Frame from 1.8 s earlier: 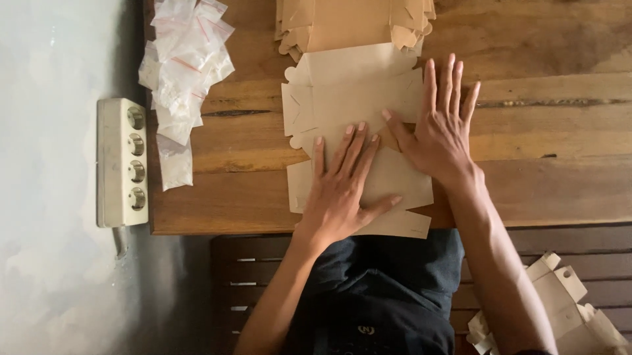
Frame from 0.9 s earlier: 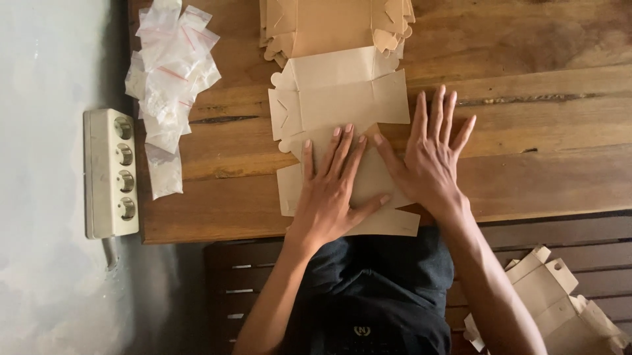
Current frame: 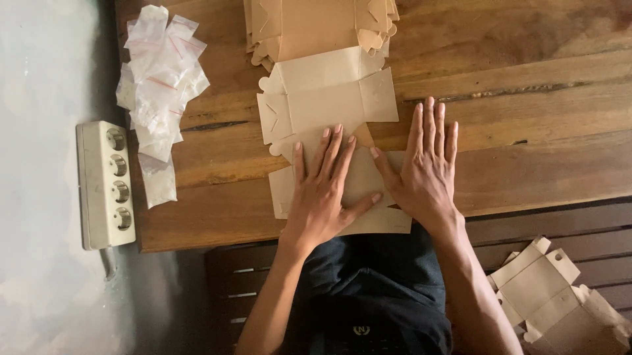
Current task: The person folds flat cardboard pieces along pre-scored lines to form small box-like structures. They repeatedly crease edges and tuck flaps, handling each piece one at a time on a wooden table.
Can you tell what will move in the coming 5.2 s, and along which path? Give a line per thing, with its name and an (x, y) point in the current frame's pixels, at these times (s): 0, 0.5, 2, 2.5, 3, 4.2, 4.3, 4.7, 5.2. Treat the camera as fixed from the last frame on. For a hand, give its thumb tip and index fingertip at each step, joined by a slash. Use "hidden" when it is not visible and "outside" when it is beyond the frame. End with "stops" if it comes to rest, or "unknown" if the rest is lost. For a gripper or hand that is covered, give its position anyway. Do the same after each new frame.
left hand: (381, 197)/(353, 137) (381, 195)/(350, 135) (304, 184)/(299, 163) (280, 164)/(276, 141) (291, 131)/(272, 104) (293, 138)/(232, 111) (294, 131)/(228, 104) (293, 151)/(225, 125) (291, 154)/(223, 131)
right hand: (374, 151)/(419, 104) (361, 129)/(419, 85) (309, 184)/(320, 137) (310, 184)/(297, 148) stops

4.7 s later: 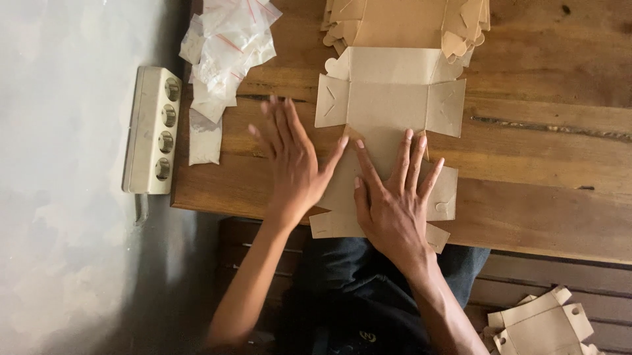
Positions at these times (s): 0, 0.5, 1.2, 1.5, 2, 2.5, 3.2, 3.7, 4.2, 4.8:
left hand: (347, 142)/(286, 100) (345, 145)/(282, 105) (348, 141)/(289, 99) (341, 150)/(278, 110) (348, 132)/(283, 91) (351, 127)/(288, 88) (346, 142)/(284, 94) (352, 125)/(295, 80) (345, 144)/(289, 97) (349, 136)/(296, 89)

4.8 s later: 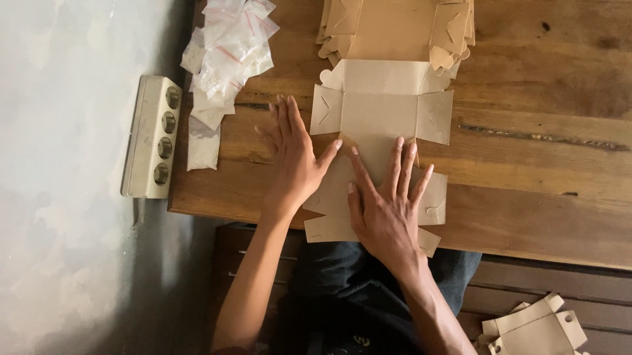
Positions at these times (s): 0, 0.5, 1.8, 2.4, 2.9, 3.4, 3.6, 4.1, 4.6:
flat die-cut cardboard box blank: (378, 152) (378, 152) (380, 151) (380, 150) (378, 158) (366, 222) (374, 156) (380, 138) (380, 135)
left hand: (343, 143)/(292, 98) (346, 133)/(296, 89) (346, 134)/(302, 77) (336, 152)/(303, 87) (328, 153)/(339, 150) (276, 207)/(282, 128) (319, 152)/(313, 135) (385, 179)/(379, 132) (402, 143)/(412, 81)
right hand: (352, 187)/(352, 148) (353, 187)/(352, 150) (354, 186)/(354, 148) (361, 188)/(379, 142) (432, 156)/(421, 148) (467, 205)/(452, 184) (436, 157)/(441, 168) (432, 155)/(426, 141) (410, 130)/(400, 126)

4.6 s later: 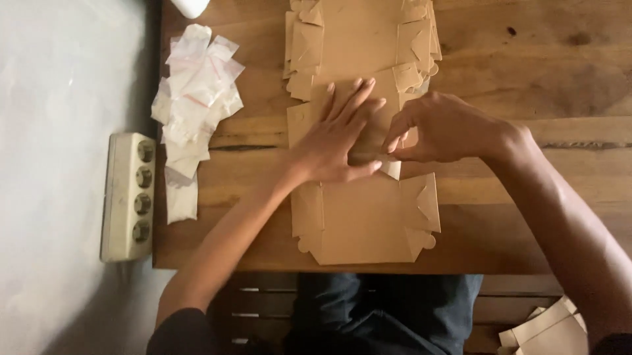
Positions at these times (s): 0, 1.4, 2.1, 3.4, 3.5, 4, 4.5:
flat die-cut cardboard box blank: (359, 163) (357, 177) (358, 176) (359, 175) (358, 176) (357, 170) (361, 171)
left hand: (382, 169)/(384, 104) (387, 183)/(376, 110) (387, 183)/(375, 109) (384, 181)/(378, 109) (385, 181)/(376, 110) (426, 252)/(445, 197) (440, 293)/(474, 247)
right hand: (389, 155)/(378, 151) (393, 191)/(364, 97) (399, 179)/(384, 77) (400, 183)/(396, 68) (399, 182)/(392, 73) (400, 176)/(371, 123) (402, 179)/(373, 124)

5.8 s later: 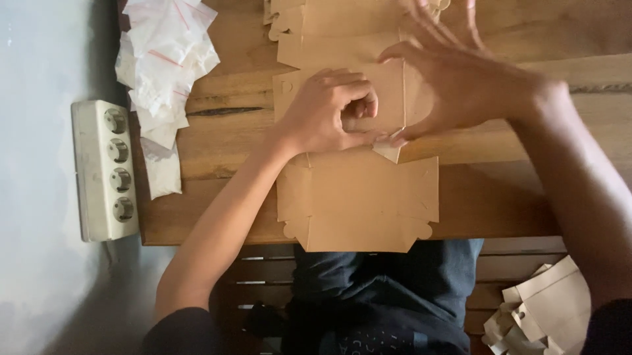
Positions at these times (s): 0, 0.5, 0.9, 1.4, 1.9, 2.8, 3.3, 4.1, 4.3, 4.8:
flat die-cut cardboard box blank: (355, 138) (355, 137) (355, 137) (354, 136) (353, 140) (342, 146) (347, 145) stops
left hand: (385, 136)/(367, 118) (389, 137)/(367, 116) (386, 135)/(367, 116) (386, 137)/(366, 116) (342, 113)/(330, 120) (298, 177)/(279, 160) (296, 166)/(296, 140) (320, 162)/(332, 57) (319, 168)/(337, 59) (311, 157)/(338, 61)
right hand: (395, 151)/(383, 62) (401, 141)/(388, 47) (391, 163)/(364, 59) (402, 142)/(386, 39) (382, 159)/(353, 63) (329, 153)/(309, 101) (333, 154)/(309, 142) (337, 153)/(317, 142) (335, 154)/(314, 141) (328, 153)/(303, 137)

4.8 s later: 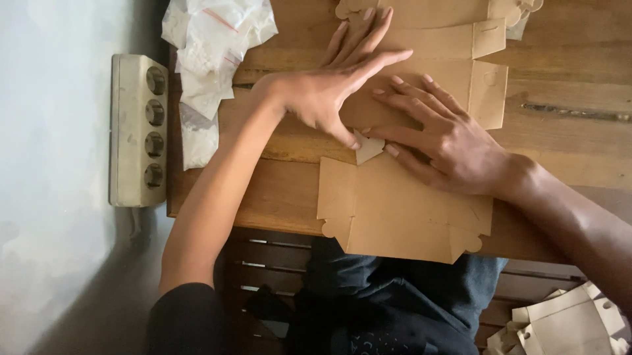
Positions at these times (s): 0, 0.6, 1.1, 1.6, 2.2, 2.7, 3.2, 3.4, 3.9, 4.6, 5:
left hand: (358, 150)/(411, 50) (358, 129)/(408, 51) (364, 167)/(410, 49) (368, 161)/(411, 51) (371, 138)/(408, 49) (367, 170)/(407, 39) (371, 144)/(409, 44) (355, 124)/(411, 43) (366, 172)/(406, 38) (369, 158)/(404, 37) (365, 140)/(406, 38)
right hand: (388, 149)/(364, 128) (384, 170)/(373, 165) (386, 165)/(383, 165) (384, 162)/(383, 164) (384, 162)/(382, 164) (387, 162)/(384, 164) (383, 163)/(383, 164) (383, 164)/(382, 160) (384, 162)/(383, 164) (383, 161)/(383, 159) (384, 161)/(385, 158)

